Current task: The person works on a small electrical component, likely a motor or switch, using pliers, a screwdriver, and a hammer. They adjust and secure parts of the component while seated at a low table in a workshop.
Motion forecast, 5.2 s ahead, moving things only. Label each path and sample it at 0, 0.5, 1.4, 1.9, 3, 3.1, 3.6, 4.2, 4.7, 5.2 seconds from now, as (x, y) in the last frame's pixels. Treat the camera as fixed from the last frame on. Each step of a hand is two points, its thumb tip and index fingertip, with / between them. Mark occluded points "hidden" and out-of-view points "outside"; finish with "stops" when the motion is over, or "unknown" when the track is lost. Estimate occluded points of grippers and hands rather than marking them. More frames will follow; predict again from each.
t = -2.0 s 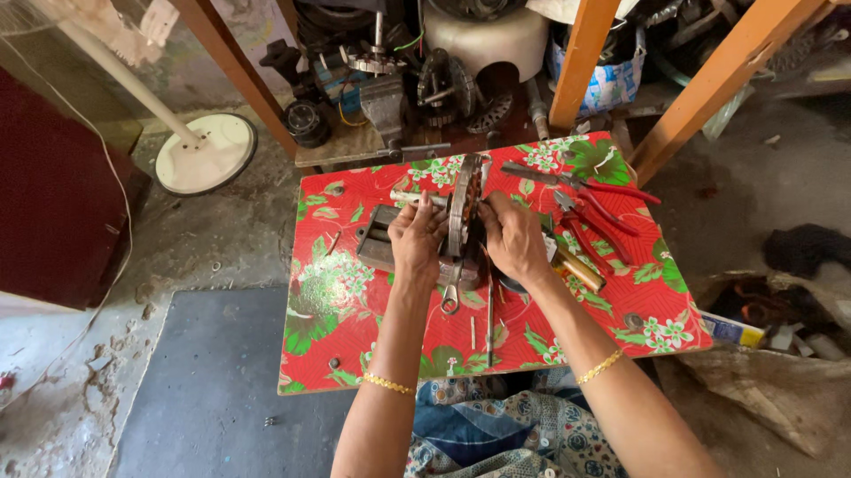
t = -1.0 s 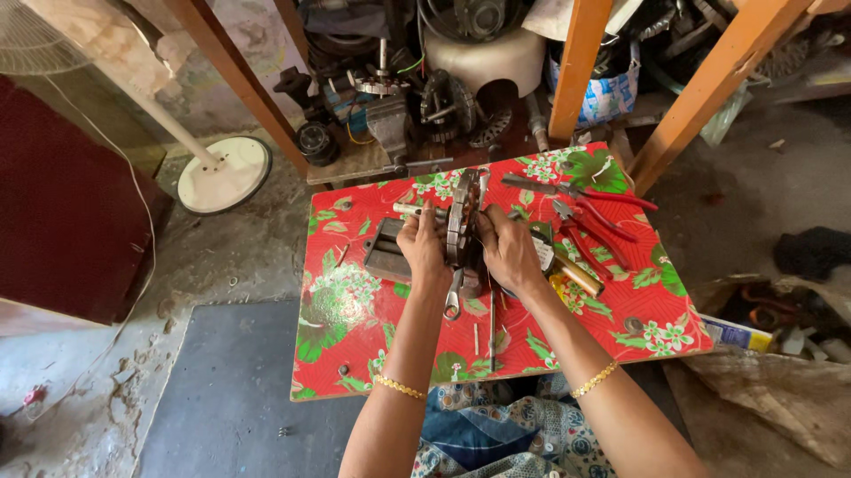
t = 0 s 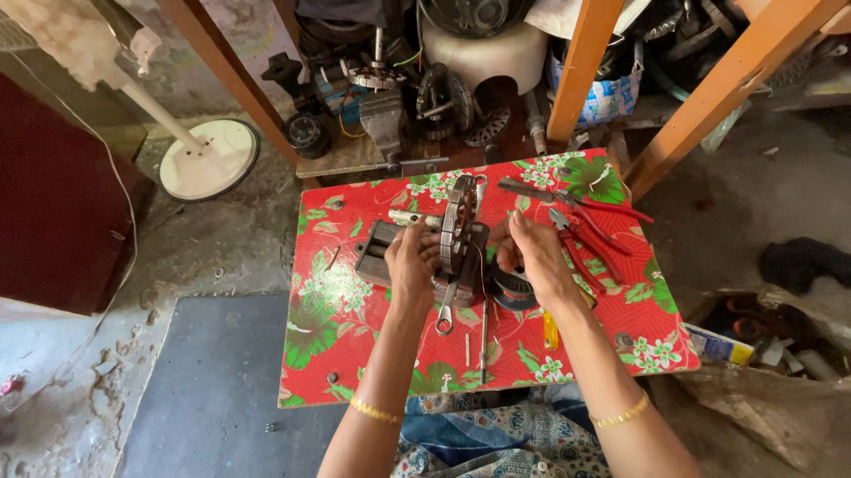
thin copper winding wire: (484, 252) (496, 269) (468, 250) (457, 213) (477, 218) (481, 225) (476, 251) (502, 241) (481, 263) (504, 237)
left hand: (416, 222)/(424, 222) (474, 275)/(471, 246) (473, 248)/(479, 252) (437, 171)/(453, 188) (435, 205)/(445, 196) (433, 210)/(442, 201) (441, 224)/(443, 210) (437, 243)/(442, 206) (439, 227)/(433, 197) (483, 233)/(480, 235)
right hand: (515, 218)/(495, 245) (516, 268)/(512, 286) (475, 253)/(467, 245) (478, 222)/(474, 228) (492, 221)/(488, 218) (497, 221)/(493, 219) (501, 273)/(505, 281) (583, 209)/(569, 231) (495, 267)/(501, 266) (518, 239)/(520, 239)

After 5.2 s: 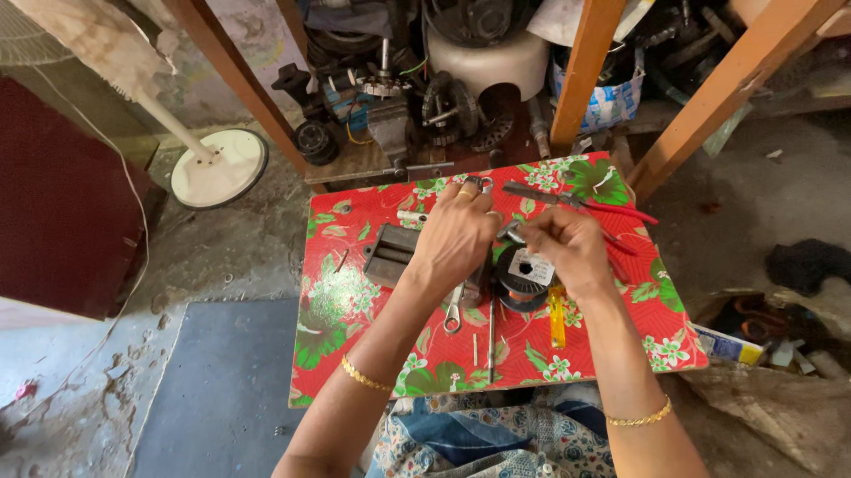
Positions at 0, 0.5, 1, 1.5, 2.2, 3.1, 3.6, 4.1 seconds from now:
thin copper winding wire: (509, 231) (551, 200) (558, 194) (540, 216) (504, 243) (527, 205) (522, 242) (507, 225)
left hand: (488, 227)/(485, 229) (491, 212)/(495, 207) stops
right hand: (522, 233)/(525, 233) (591, 182)/(591, 190) (622, 182)/(625, 192) (668, 202)/(607, 189) (524, 242)/(521, 248) (562, 192)/(567, 178) (547, 259)/(553, 257) (539, 218)/(533, 222)

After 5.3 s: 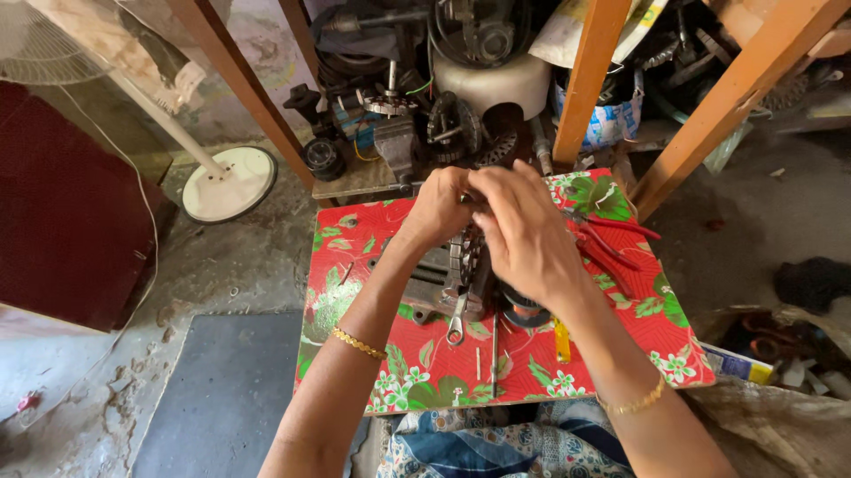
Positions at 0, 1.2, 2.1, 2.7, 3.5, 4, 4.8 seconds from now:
thin copper winding wire: (471, 202) (469, 205) (469, 237) (487, 239) (502, 242) (510, 211) (472, 208)
left hand: (482, 204)/(489, 191) (448, 183)/(442, 189) (449, 238)/(440, 237) (445, 249)/(448, 238) (476, 224)/(455, 205) (476, 222)/(454, 214) (473, 189)/(464, 189)
right hand: (485, 215)/(478, 173) (479, 221)/(482, 221) (480, 241)/(483, 229) (503, 246)/(509, 255) (525, 251)/(530, 258) (541, 203)/(549, 213) (477, 218)/(486, 217)

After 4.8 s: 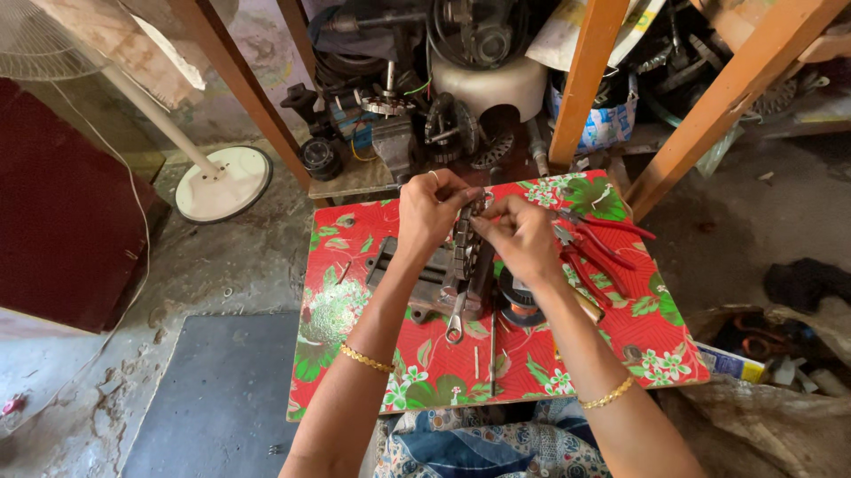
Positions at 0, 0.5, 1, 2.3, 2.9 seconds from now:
thin copper winding wire: (473, 210) (472, 210) (464, 231) (492, 249) (496, 246)
left hand: (475, 191)/(465, 191) (461, 201)/(455, 202) (447, 222)/(440, 227) (444, 225)/(444, 218) (479, 223)/(460, 209)
right hand: (479, 220)/(487, 219) (476, 220)/(481, 224) (478, 234)/(486, 239) (509, 257)/(510, 259) (510, 249)/(512, 254)

